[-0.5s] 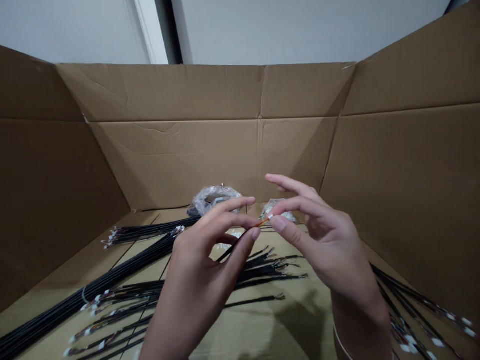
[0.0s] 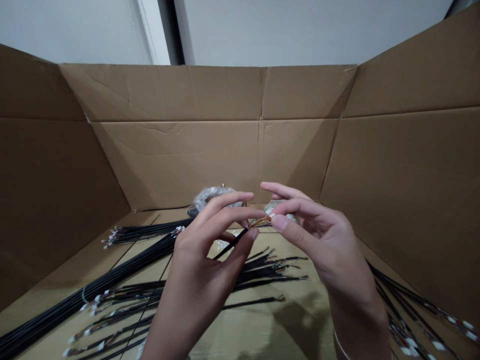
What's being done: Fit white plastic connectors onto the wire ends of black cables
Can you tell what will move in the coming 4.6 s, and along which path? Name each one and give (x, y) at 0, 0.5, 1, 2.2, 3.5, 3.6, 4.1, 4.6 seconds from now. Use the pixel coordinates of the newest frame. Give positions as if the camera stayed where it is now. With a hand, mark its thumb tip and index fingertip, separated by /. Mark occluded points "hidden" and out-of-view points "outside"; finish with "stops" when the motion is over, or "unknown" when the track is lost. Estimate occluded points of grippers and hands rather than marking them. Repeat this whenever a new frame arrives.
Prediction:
black cable with colored wires: (231, 245) (229, 245) (228, 243) (240, 228) (252, 229) (252, 229) (244, 227) (250, 230)
white plastic connector: (272, 216) (271, 216) (272, 219) (266, 217) (268, 227) (270, 219) hidden hidden
left hand: (254, 228)/(272, 223) (253, 230)/(272, 229) (246, 229)/(251, 226) (251, 228)/(245, 231) (256, 231)/(256, 248) (255, 233)/(255, 250) (244, 211)/(226, 213) (252, 219)/(256, 222)
right hand: (266, 218)/(269, 224) (265, 218)/(268, 223) (264, 220)/(265, 222) (261, 217)/(263, 223) (267, 225)/(263, 232) (267, 220)/(262, 226) (262, 226)/(257, 232) (266, 222)/(259, 230)

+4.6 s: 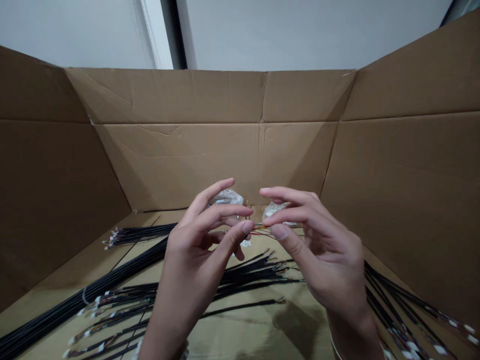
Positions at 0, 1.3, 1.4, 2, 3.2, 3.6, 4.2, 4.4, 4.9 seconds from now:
black cable with colored wires: (252, 230) (252, 265) (256, 267) (266, 262) (270, 253) (272, 257) (251, 230) (252, 229) (245, 230)
white plastic connector: hidden (289, 270) (292, 274) (295, 265) (297, 263) (298, 271) (275, 231) (274, 230) (268, 231)
left hand: (253, 220)/(257, 222) (271, 240)/(266, 269) (274, 245)/(267, 272) (277, 244)/(282, 259) (273, 243)/(281, 258) (268, 241)/(289, 246) (252, 216)/(245, 199) (256, 215)/(263, 212) (247, 209)/(256, 210)
right hand: (267, 222)/(261, 230) (259, 239)/(259, 232) (258, 237)/(261, 239) (264, 222)/(271, 242) (257, 230)/(248, 224) (256, 230)/(249, 235) (287, 197)/(316, 223) (318, 181)/(329, 228) (267, 211)/(282, 240)

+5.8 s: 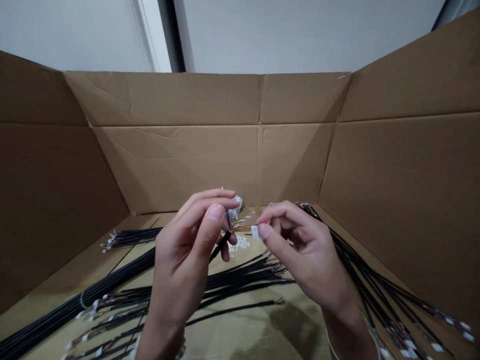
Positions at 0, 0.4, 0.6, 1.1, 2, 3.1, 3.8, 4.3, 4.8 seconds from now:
black cable with colored wires: (223, 240) (226, 236) (241, 228) (249, 230) (230, 241) (227, 229) (217, 225) (230, 224) (219, 245)
white plastic connector: (255, 232) (256, 231) (264, 235) (263, 221) (265, 212) (265, 209) (258, 212) (254, 216) (255, 226)
left hand: (222, 204)/(245, 211) (228, 209)/(227, 190) (236, 228)/(230, 220) (238, 224)/(254, 241) (247, 230)/(260, 226) (241, 218)/(254, 223) (237, 215)/(243, 225) (233, 212)/(234, 240) (231, 222)/(230, 241)
right hand: (255, 224)/(258, 232) (258, 221)/(258, 228) (263, 220)/(262, 226) (268, 223)/(268, 232) (267, 222)/(271, 231) (264, 220)/(267, 228) (260, 221)/(263, 230) (250, 239)/(252, 248) (255, 230)/(259, 238)

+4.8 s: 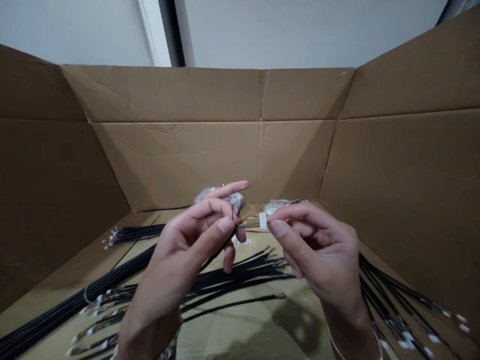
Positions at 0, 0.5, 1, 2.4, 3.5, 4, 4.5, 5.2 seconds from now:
black cable with colored wires: (228, 238) (236, 229) (219, 236) (225, 237) (227, 237) (228, 244) (227, 244) (227, 239)
white plastic connector: (263, 220) (262, 230) (258, 211) (263, 225) (268, 236) stops
left hand: (240, 215)/(239, 234) (253, 230)/(238, 244) (240, 219)/(253, 228) (249, 220)/(255, 235) (247, 234)/(258, 245) (245, 234)/(264, 197) (246, 236)/(260, 196) unknown
right hand: (263, 223)/(268, 231) (260, 221)/(266, 231) (256, 228)/(263, 237) (256, 219)/(267, 238) (259, 240)/(278, 248) (262, 243)/(278, 249) (261, 242)/(278, 248) (258, 238)/(276, 245)

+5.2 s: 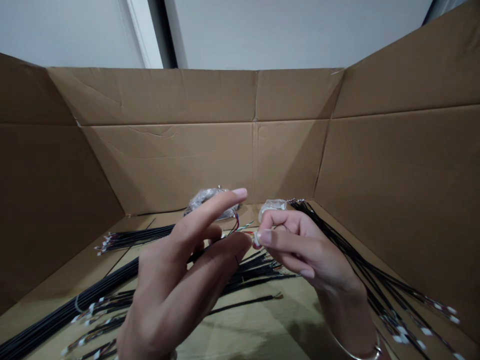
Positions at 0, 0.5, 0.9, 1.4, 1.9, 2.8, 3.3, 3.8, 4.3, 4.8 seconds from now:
black cable with colored wires: (214, 243) (213, 239) (206, 239) (210, 231) (220, 226) (199, 255) (198, 251) (221, 228) stops
white plastic connector: (257, 238) (255, 236) (250, 236) (248, 236) (254, 237) (251, 228) (252, 230) stops
right hand: (245, 240)/(264, 247) (246, 241)/(266, 246) (238, 239)/(259, 247) (237, 238)/(244, 254) (248, 231)/(252, 258) (245, 224)/(251, 240) (247, 223)/(258, 241) (248, 225)/(256, 246) stops

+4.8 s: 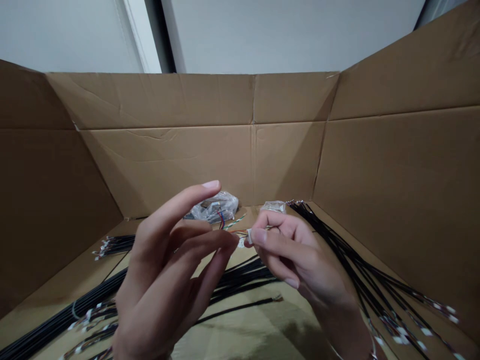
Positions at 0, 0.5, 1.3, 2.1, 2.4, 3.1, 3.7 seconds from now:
white plastic connector: (250, 236) (249, 236) (250, 242) (256, 222) (256, 217) (258, 215) (258, 225)
left hand: (215, 234)/(230, 239) (219, 235)/(237, 239) (221, 239)/(239, 244) (229, 224)/(235, 218) (233, 220)/(247, 218) (237, 227)/(238, 206) (239, 232)/(244, 247)
right hand: (245, 228)/(256, 251) (244, 229)/(259, 251) (237, 247)/(259, 254) (256, 225)/(257, 237) (257, 219)/(258, 230) (254, 212)/(257, 227) (255, 222)/(258, 235)

